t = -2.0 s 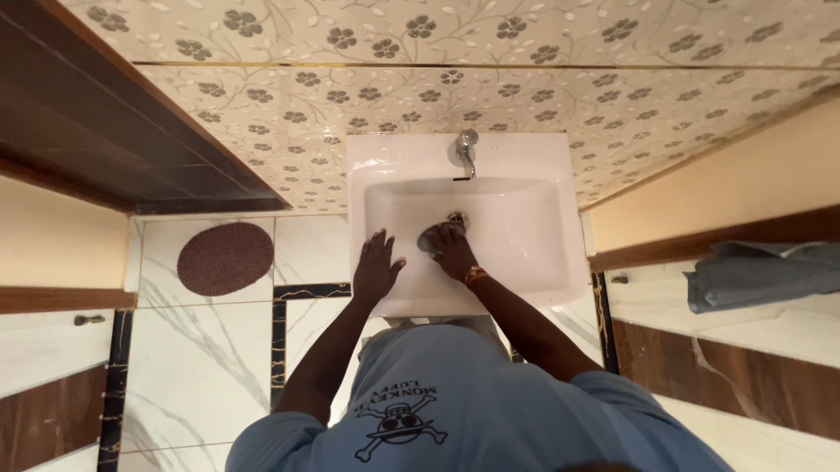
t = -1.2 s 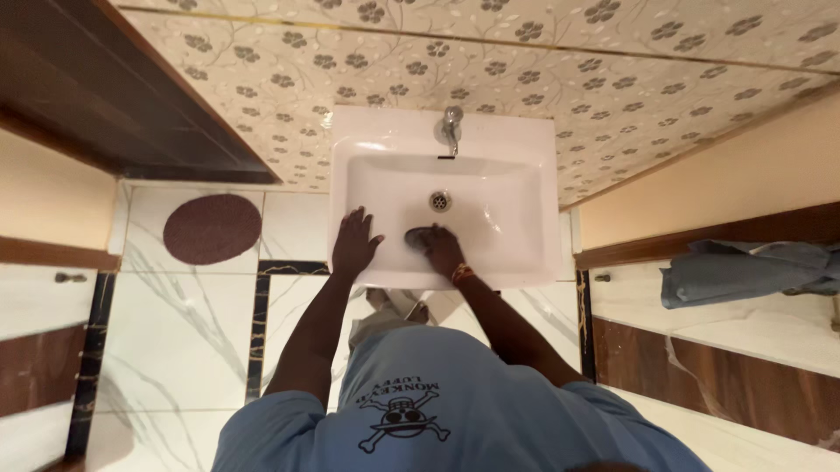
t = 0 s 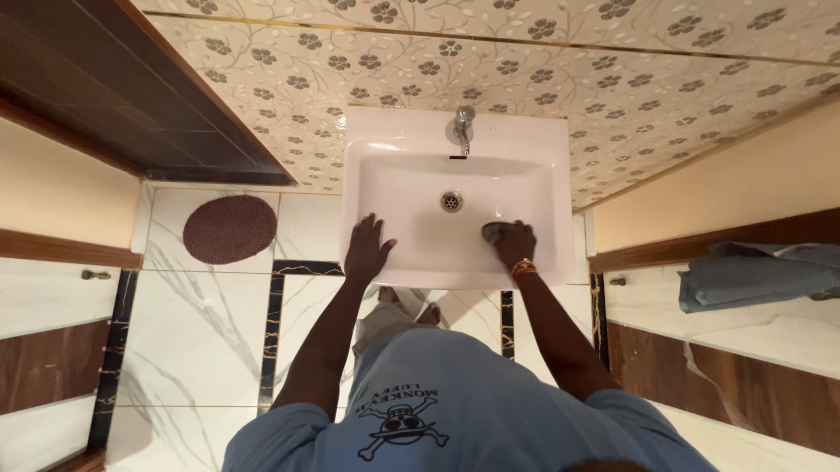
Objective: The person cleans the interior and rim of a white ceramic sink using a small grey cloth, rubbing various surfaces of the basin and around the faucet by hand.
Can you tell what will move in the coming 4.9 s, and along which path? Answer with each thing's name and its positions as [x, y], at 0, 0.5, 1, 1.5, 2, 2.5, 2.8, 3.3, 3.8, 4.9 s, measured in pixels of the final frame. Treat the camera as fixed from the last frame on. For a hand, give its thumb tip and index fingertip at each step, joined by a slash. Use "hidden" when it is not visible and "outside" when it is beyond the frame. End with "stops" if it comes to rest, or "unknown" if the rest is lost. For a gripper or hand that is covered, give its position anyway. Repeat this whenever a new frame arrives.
small grey scrubber: [496, 232] [413, 231] [427, 205] [355, 192] [380, 162] [369, 149] [359, 151] [360, 159] [406, 194] [427, 201]
left hand: [395, 241]/[379, 220] [392, 241]/[378, 219] [365, 238]/[361, 211] [352, 162]/[351, 136] [355, 166]/[351, 136] [354, 161]/[352, 135] [347, 157]/[352, 138] [357, 161]/[360, 143] [405, 194]/[410, 191] [425, 233]/[427, 208]
right hand: [494, 232]/[498, 227] [411, 243]/[422, 228] [419, 210]/[434, 207] [355, 209]/[367, 193] [368, 178]/[389, 161] [358, 165]/[376, 147] [355, 164]/[366, 150] [367, 179]/[371, 161] [413, 190]/[414, 177] [431, 213]/[439, 191]

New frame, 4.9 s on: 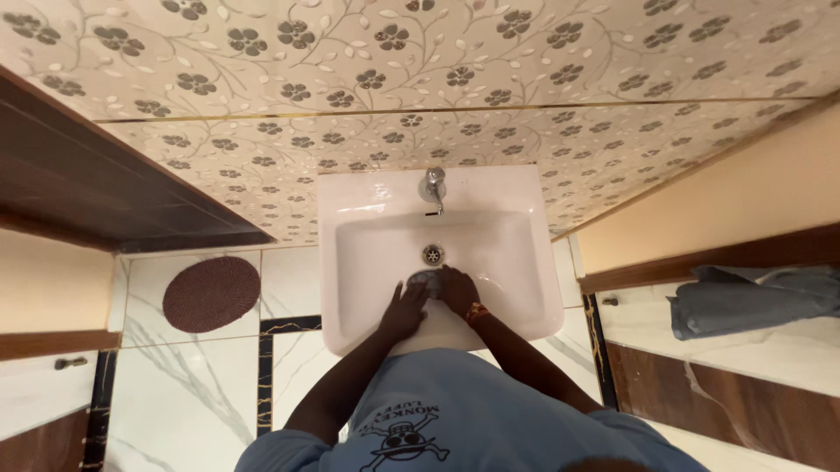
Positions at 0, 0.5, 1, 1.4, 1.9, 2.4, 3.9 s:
small grey scrubber: [427, 281] [402, 278] [416, 285] [444, 281] [408, 288] [439, 285] [447, 255]
left hand: [425, 314]/[427, 288] [406, 296]/[410, 273] [419, 308]/[419, 284] [446, 300]/[446, 278] [403, 303]/[402, 286] [436, 303]/[438, 289] [438, 275]/[445, 252]
right hand: [431, 293]/[438, 270] [412, 290]/[412, 269] [423, 301]/[419, 283] [454, 296]/[449, 281] [419, 304]/[413, 290] [446, 303]/[447, 291] [444, 279]/[451, 249]

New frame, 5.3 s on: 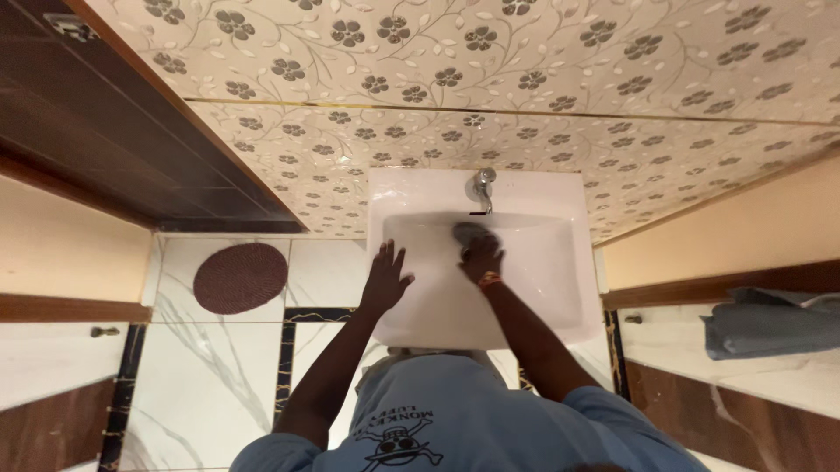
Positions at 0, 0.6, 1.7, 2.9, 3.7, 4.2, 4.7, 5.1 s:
small grey scrubber: [470, 233] [421, 233] [469, 232] [407, 286] [407, 280] [493, 250] [462, 239] [415, 236]
right hand: [454, 260]/[475, 230] [399, 267]/[421, 228] [446, 248]/[471, 222] [406, 283]/[411, 277] [408, 297]/[407, 288] [485, 266]/[479, 246] [454, 242]/[457, 230] [419, 255]/[407, 235]

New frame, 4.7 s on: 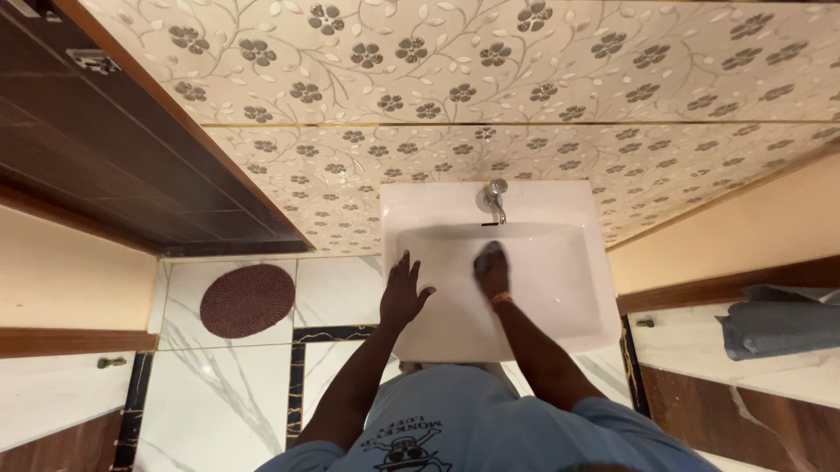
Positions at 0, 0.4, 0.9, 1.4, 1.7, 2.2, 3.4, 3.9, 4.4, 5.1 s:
small grey scrubber: [490, 254] [441, 253] [540, 254] [434, 269] [497, 267] [487, 295] [434, 280] [430, 324] [438, 277] [452, 272]
left hand: [436, 289]/[416, 261] [437, 288]/[417, 259] [438, 291]/[419, 261] [440, 293]/[420, 263] [441, 295]/[420, 265] [447, 298]/[426, 267] [430, 302]/[421, 279] stops
right hand: [481, 258]/[484, 245] [446, 272]/[433, 253] [531, 265]/[534, 241] [431, 282]/[432, 267] [492, 275]/[494, 263] [487, 306]/[483, 291] [444, 301]/[437, 276] [446, 342]/[431, 324] [447, 296]/[440, 274] [462, 291]/[455, 270]

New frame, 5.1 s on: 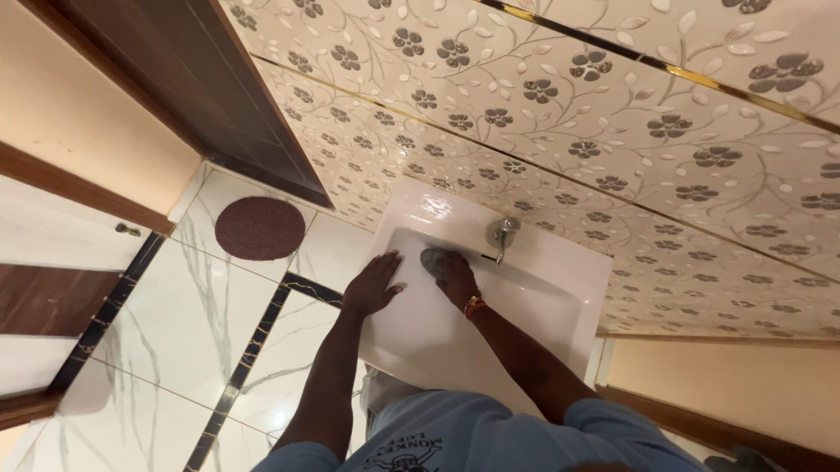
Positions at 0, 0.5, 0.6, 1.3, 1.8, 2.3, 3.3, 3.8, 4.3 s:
small grey scrubber: [434, 261] [408, 284] [422, 266] [405, 291] [402, 298] [457, 316] [472, 310] [397, 295] [521, 302]
right hand: [438, 282]/[438, 260] [416, 307]/[411, 286] [423, 287]/[424, 263] [414, 312]/[404, 276] [411, 321]/[397, 282] [456, 324]/[454, 302] [473, 312]/[476, 296] [398, 311]/[401, 287] [518, 310]/[531, 292]

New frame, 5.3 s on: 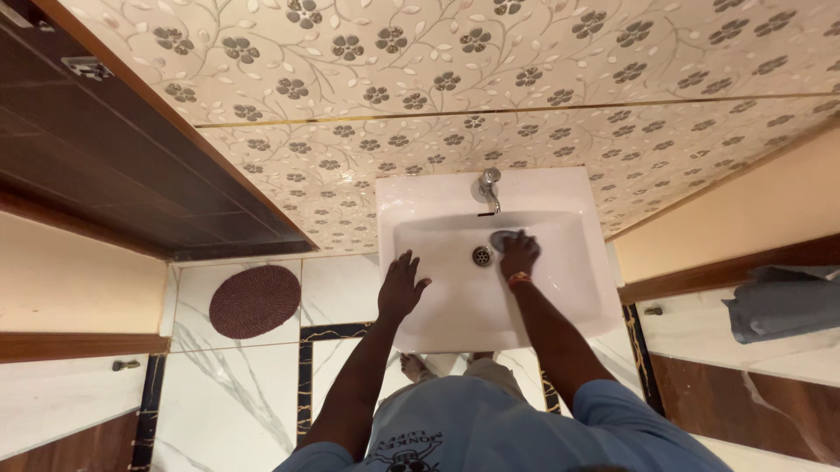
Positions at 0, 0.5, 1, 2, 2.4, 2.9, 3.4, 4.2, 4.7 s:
small grey scrubber: [504, 240] [458, 247] [492, 241] [511, 238] [524, 281] [436, 304] [521, 294] [502, 289] [505, 283]
right hand: [507, 247]/[505, 227] [461, 257]/[452, 247] [488, 247]/[498, 225] [514, 241]/[516, 239] [520, 282]/[522, 278] [438, 319]/[428, 294] [511, 301]/[528, 290] [496, 301]/[505, 280] [511, 290]/[505, 279]

